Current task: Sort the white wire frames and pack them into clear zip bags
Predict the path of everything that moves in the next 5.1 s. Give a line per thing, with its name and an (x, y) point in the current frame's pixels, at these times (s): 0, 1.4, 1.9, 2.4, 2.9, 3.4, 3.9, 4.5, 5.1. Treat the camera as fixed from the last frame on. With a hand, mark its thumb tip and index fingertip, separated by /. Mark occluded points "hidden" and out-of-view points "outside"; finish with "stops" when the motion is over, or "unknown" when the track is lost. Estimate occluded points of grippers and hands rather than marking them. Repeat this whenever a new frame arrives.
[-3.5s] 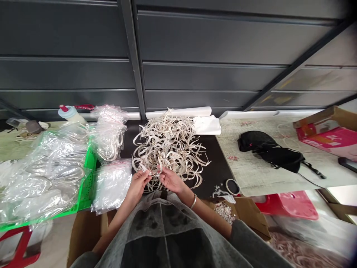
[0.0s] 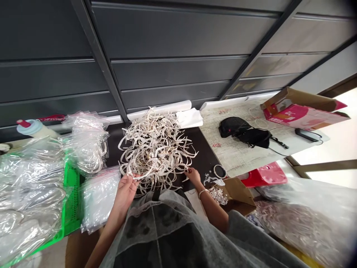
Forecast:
bunch of white wire frames: (136, 175) (148, 184) (141, 175) (144, 169) (147, 175) (147, 177) (148, 177) stops
left hand: (132, 175)/(133, 177) (143, 178)/(144, 179) (139, 172)/(142, 173) (143, 169)/(148, 169) (148, 176)/(153, 175) (150, 182)/(152, 181) (151, 186)/(152, 186) (152, 187)/(153, 184) (153, 186)/(154, 191)
right hand: (188, 165)/(188, 167) (152, 169)/(144, 167) (189, 165)/(184, 165) (167, 156)/(172, 161) (145, 164)/(152, 171) (142, 172)/(147, 174) (146, 169)/(145, 172) (148, 167)/(143, 174) (148, 167)/(143, 177)

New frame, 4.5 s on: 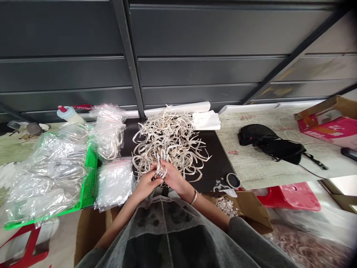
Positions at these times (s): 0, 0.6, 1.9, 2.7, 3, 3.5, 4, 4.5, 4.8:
bunch of white wire frames: (161, 169) (161, 170) (161, 179) (169, 169) (168, 167) (168, 167) (167, 167) (168, 166) (171, 165)
clear zip bag: hidden hidden (117, 181) (151, 168) (150, 163) (146, 164) (146, 164) (146, 164) (150, 172)
left hand: (162, 180)/(163, 177) (163, 179)/(163, 184) (116, 182)/(113, 180) (145, 174)/(147, 175) (155, 171)/(153, 179) (151, 171)/(150, 178) (153, 170)/(151, 176) (152, 169)/(150, 176) (143, 173)/(145, 170)
right hand: (161, 160)/(155, 166) (161, 160)/(155, 168) (159, 171)/(150, 171) (161, 165)/(164, 168) (153, 177)/(156, 178) (152, 177)/(153, 176) (151, 175)/(153, 176) (153, 175)/(154, 177) (158, 170)/(161, 175)

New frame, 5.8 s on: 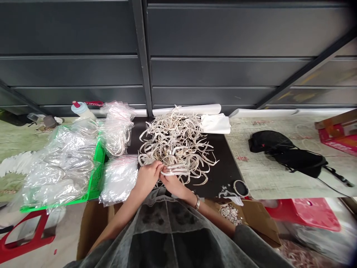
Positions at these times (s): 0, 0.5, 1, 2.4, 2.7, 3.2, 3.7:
bunch of white wire frames: (175, 170) (167, 177) (161, 169) (163, 178) (161, 176) (146, 171) (88, 126)
clear zip bag: (162, 178) (166, 178) (160, 168) (163, 177) (161, 175) (146, 170) (88, 125)
left hand: (160, 165)/(162, 166) (163, 168)/(165, 171) (149, 157)/(150, 162) (160, 170)/(161, 172) (150, 166)/(152, 168) (138, 164)/(141, 166) (109, 131)/(107, 130)
right hand: (159, 173)/(156, 175) (157, 179)/(156, 182) (166, 174)/(164, 164) (163, 169)/(162, 172) (174, 167)/(173, 170) (170, 167)/(167, 167) (176, 171)/(173, 171)

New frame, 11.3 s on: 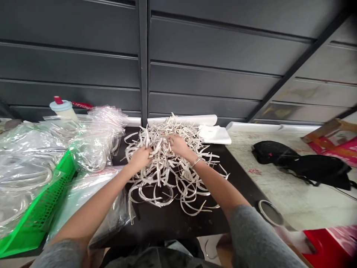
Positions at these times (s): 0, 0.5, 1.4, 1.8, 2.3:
tangled pile of white wire frames: (169, 162) (169, 160) (167, 151) (166, 147) (165, 151)
left hand: (150, 157)/(153, 152) (155, 139)/(155, 129) (149, 163)/(156, 155) (155, 140)/(155, 136) (159, 145)/(158, 130)
right hand: (169, 145)/(167, 141) (176, 127)/(176, 116) (187, 163)/(178, 155) (183, 125)/(181, 121) (178, 141)/(178, 124)

